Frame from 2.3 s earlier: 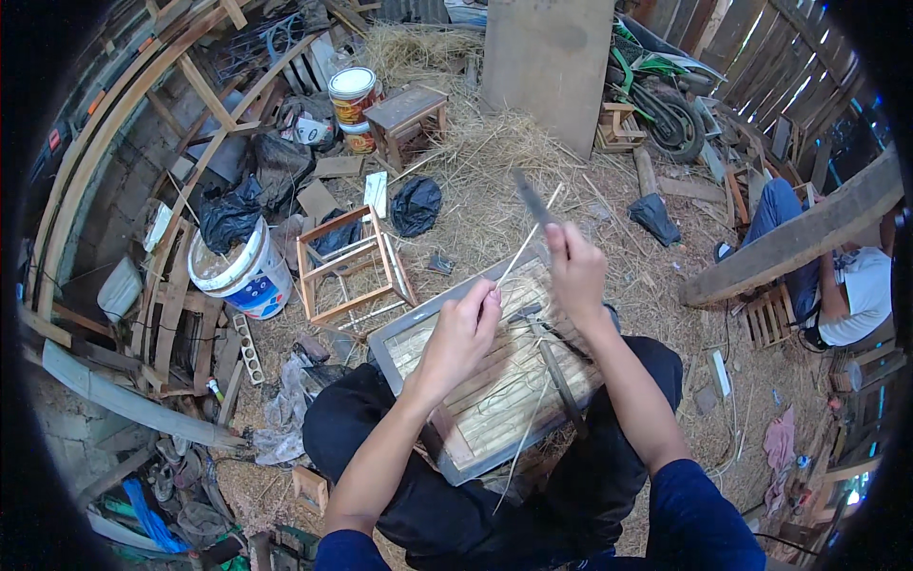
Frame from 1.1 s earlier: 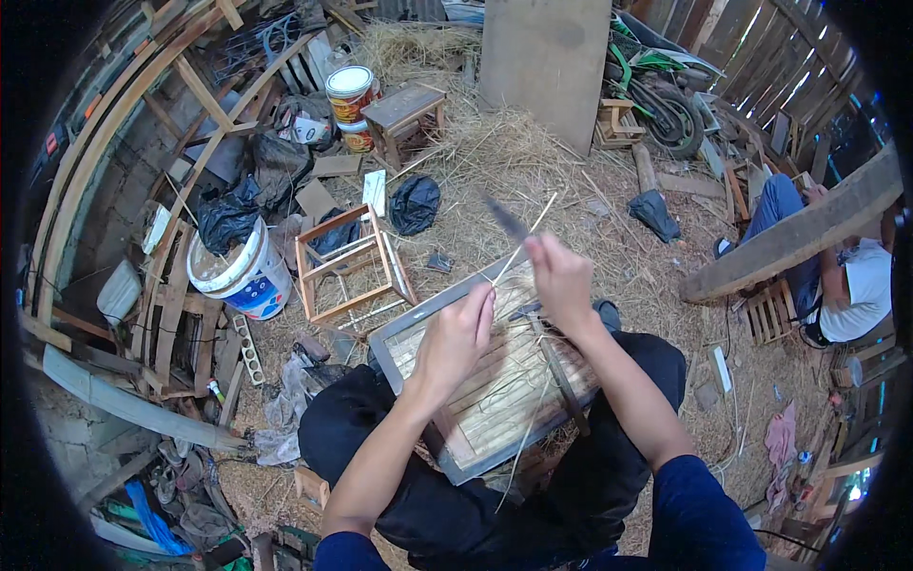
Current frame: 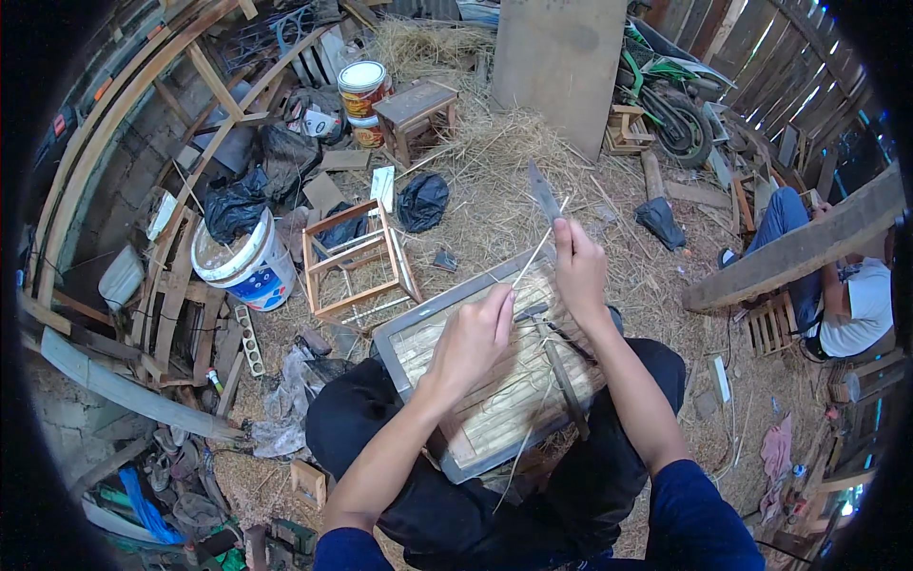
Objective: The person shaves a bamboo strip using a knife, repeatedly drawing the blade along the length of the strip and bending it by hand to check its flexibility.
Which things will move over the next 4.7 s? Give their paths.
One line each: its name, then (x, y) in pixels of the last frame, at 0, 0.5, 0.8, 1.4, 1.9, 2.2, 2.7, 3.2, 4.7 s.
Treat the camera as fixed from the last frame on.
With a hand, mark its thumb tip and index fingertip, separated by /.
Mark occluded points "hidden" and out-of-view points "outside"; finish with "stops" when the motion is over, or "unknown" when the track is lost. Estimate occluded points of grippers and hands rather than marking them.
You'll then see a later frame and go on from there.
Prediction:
steel-bladed knife: (553, 214) (568, 207) (555, 222) (532, 239) (521, 254) (549, 228) (509, 255) (552, 218) (559, 227)
left hand: (509, 301)/(507, 295) (512, 304)/(511, 293) (504, 310)/(501, 303) (503, 307)/(501, 297) (506, 303)/(505, 297) (507, 297)/(508, 291) (495, 295)/(496, 294) (493, 296)/(488, 304) (501, 301)/(488, 316)
right hand: (553, 226)/(554, 248) (566, 219)/(567, 239) (555, 232)/(560, 253) (541, 246)/(546, 260) (535, 255)/(543, 265) (552, 240)/(557, 257) (524, 251)/(539, 262) (552, 229)/(559, 248) (559, 233)/(570, 252)

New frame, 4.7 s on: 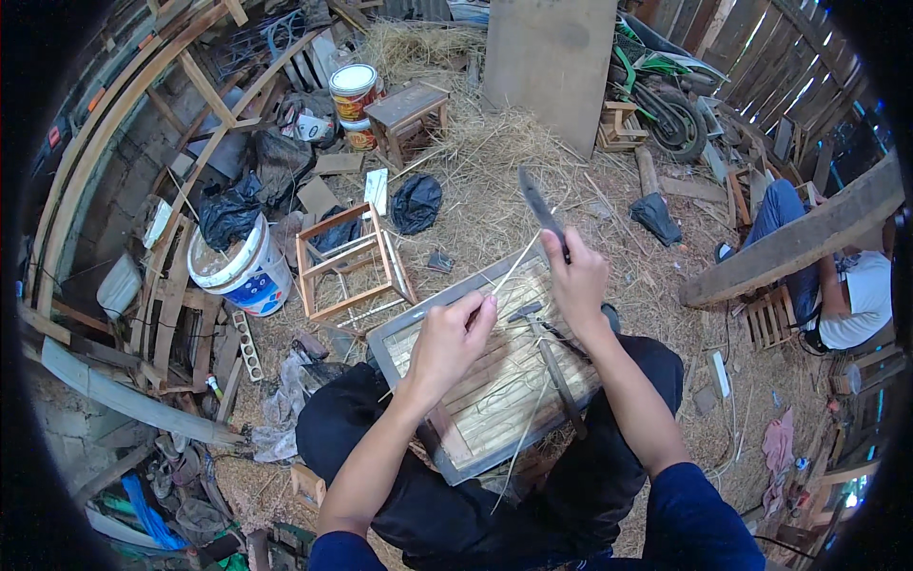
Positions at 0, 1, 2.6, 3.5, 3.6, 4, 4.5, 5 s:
steel-bladed knife: (551, 226) (507, 252) (572, 206) (497, 257) (512, 244) (549, 218) (495, 264) (575, 206)
thin bamboo strip: (489, 297) (488, 289) (517, 299) (494, 286) (503, 285) (514, 289) (492, 292) (519, 300)
left hand: (493, 301)/(481, 316) (490, 294)/(479, 312) (516, 303)/(500, 325) (498, 291)/(503, 285) (506, 293)/(512, 273) (515, 298)/(513, 265) (494, 300)/(495, 272) (511, 315)/(519, 286)
right hand: (550, 231)/(563, 250) (507, 258)/(526, 269) (569, 217)/(571, 236) (503, 263)/(517, 281) (517, 250)/(529, 269) (549, 228)/(555, 248) (500, 271)/(514, 282) (573, 217)/(572, 236)

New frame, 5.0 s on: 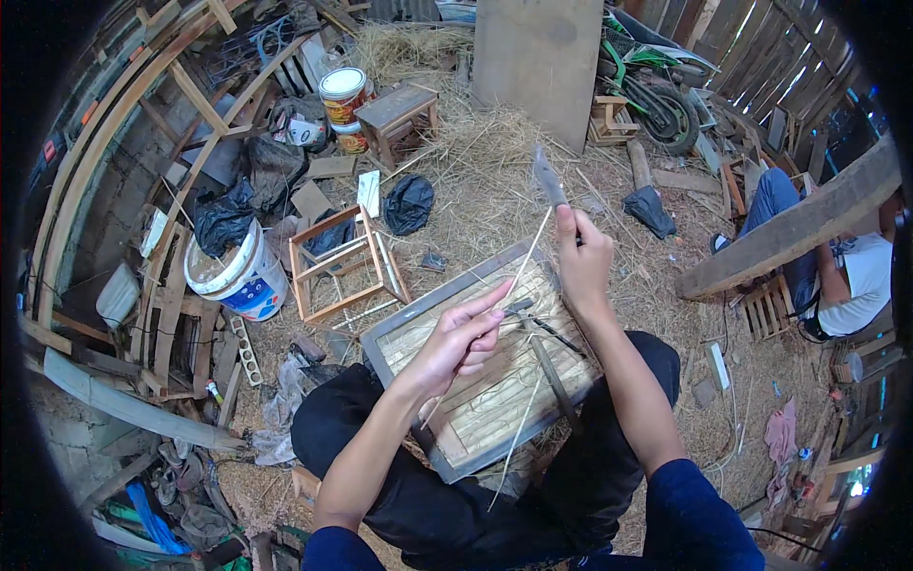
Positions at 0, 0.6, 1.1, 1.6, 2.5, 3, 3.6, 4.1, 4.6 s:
steel-bladed knife: (559, 201) (550, 209) (529, 228) (532, 227) (547, 212) (559, 205) (500, 263) (508, 244) (499, 242)
thin bamboo strip: (505, 297) (502, 306) (494, 299) (500, 297) (503, 292) (511, 301) (493, 288) (491, 285) (481, 283)
left hand: (496, 312)/(505, 283) (493, 321)/(503, 292) (494, 307)/(500, 282) (496, 308)/(504, 282) (501, 308)/(508, 278) (505, 312)/(513, 284) (493, 301)/(497, 274) (492, 287)/(496, 263) (479, 290)/(487, 262)
right hand: (558, 212)/(558, 232) (550, 217)/(556, 243) (526, 232)/(536, 251) (534, 234)/(540, 249) (536, 231)/(545, 248) (555, 218)/(553, 240) (506, 260)/(522, 271) (506, 251)/(521, 269) (504, 241)/(519, 255)

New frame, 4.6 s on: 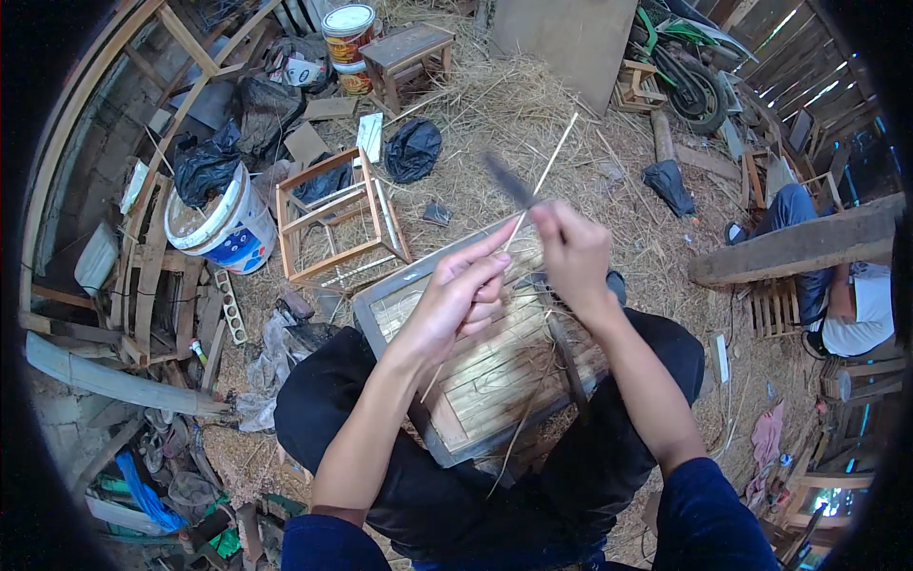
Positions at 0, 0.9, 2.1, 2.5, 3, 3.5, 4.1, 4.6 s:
steel-bladed knife: (529, 203) (565, 192) (521, 224) (507, 229) (546, 202) (575, 179) (542, 208) (582, 171)
right hand: (538, 203)/(550, 221) (557, 207)/(568, 230) (532, 223)/(544, 232) (533, 218)/(538, 229) (554, 202)/(558, 217) (558, 197)/(565, 200) (546, 216)/(545, 197) (574, 188)/(574, 195)

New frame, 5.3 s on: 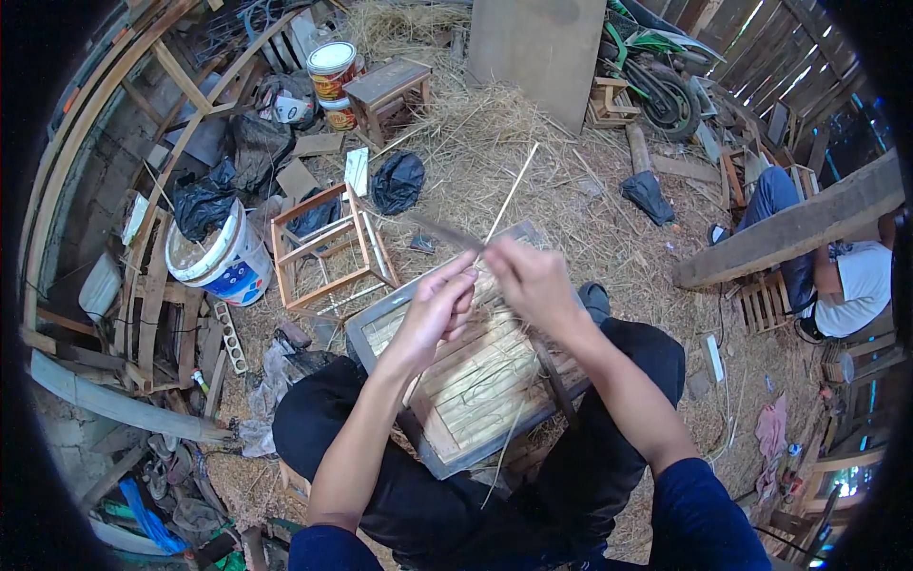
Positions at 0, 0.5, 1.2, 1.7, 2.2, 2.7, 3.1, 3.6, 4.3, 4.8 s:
steel-bladed knife: (478, 247) (492, 235) (554, 181) (566, 178) (554, 181) (558, 183) (552, 196) (522, 209) (568, 185) (516, 220)
thin bamboo strip: (472, 267) (469, 277) (498, 290) (507, 295) (489, 296) (487, 292) (489, 291) (459, 286) (460, 279) (471, 287)
left hand: (473, 275)/(479, 249) (468, 280)/(472, 254) (492, 295)/(496, 267) (503, 299)/(509, 273) (490, 300)/(496, 271) (488, 296)/(496, 265) (490, 297)/(499, 266) (461, 289)/(469, 267) (481, 269)/(485, 256) (491, 277)/(490, 264)
right hand: (499, 241)/(500, 242) (504, 236)/(508, 244) (549, 194)/(542, 209) (558, 194)/(543, 215) (545, 199)/(531, 222) (557, 194)/(543, 221) (551, 205)/(541, 233) (522, 217)/(521, 244) (560, 198)/(546, 222) (525, 222)/(523, 240)

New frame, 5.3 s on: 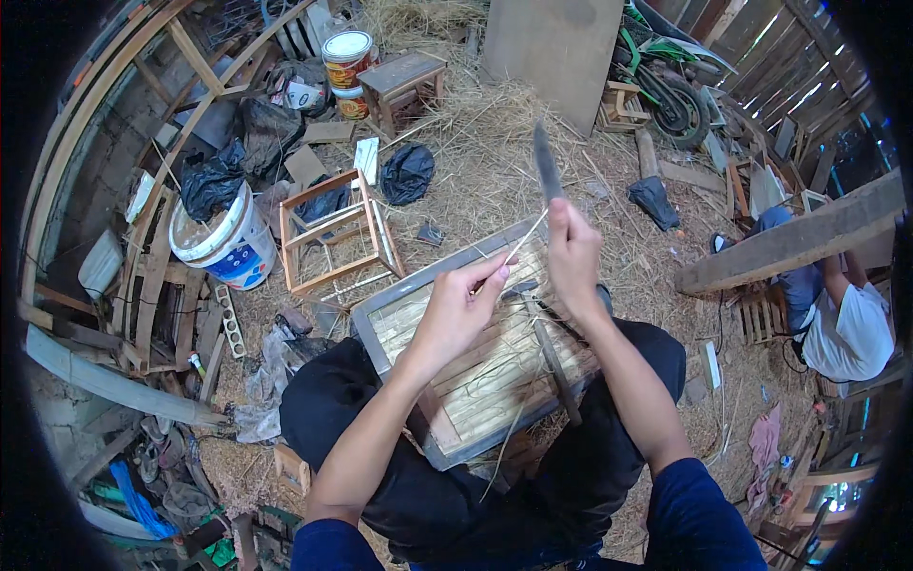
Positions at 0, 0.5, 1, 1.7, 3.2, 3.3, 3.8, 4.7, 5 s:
steel-bladed knife: (553, 196) (504, 231) (522, 209) (495, 230) (511, 221) (563, 183) (524, 213) (490, 248) (514, 228)
thin bamboo strip: (486, 278) (476, 275) (479, 275) (472, 263) (479, 269) (486, 274) (481, 277) (477, 271) (484, 277)
left hand: (503, 271)/(505, 258) (497, 266)/(495, 250) (496, 271)/(487, 250) (485, 254)/(489, 269) (498, 265)/(503, 240) (498, 270)/(501, 247) (491, 269)/(493, 252) (486, 266)/(487, 273) (495, 269)/(495, 275)
right hand: (548, 206)/(543, 227) (514, 230)/(516, 240) (524, 215)/(523, 234) (506, 231)/(509, 242) (530, 215)/(530, 228) (556, 199)/(549, 209) (522, 224)/(520, 238) (498, 246)/(507, 258) (515, 231)/(518, 251)

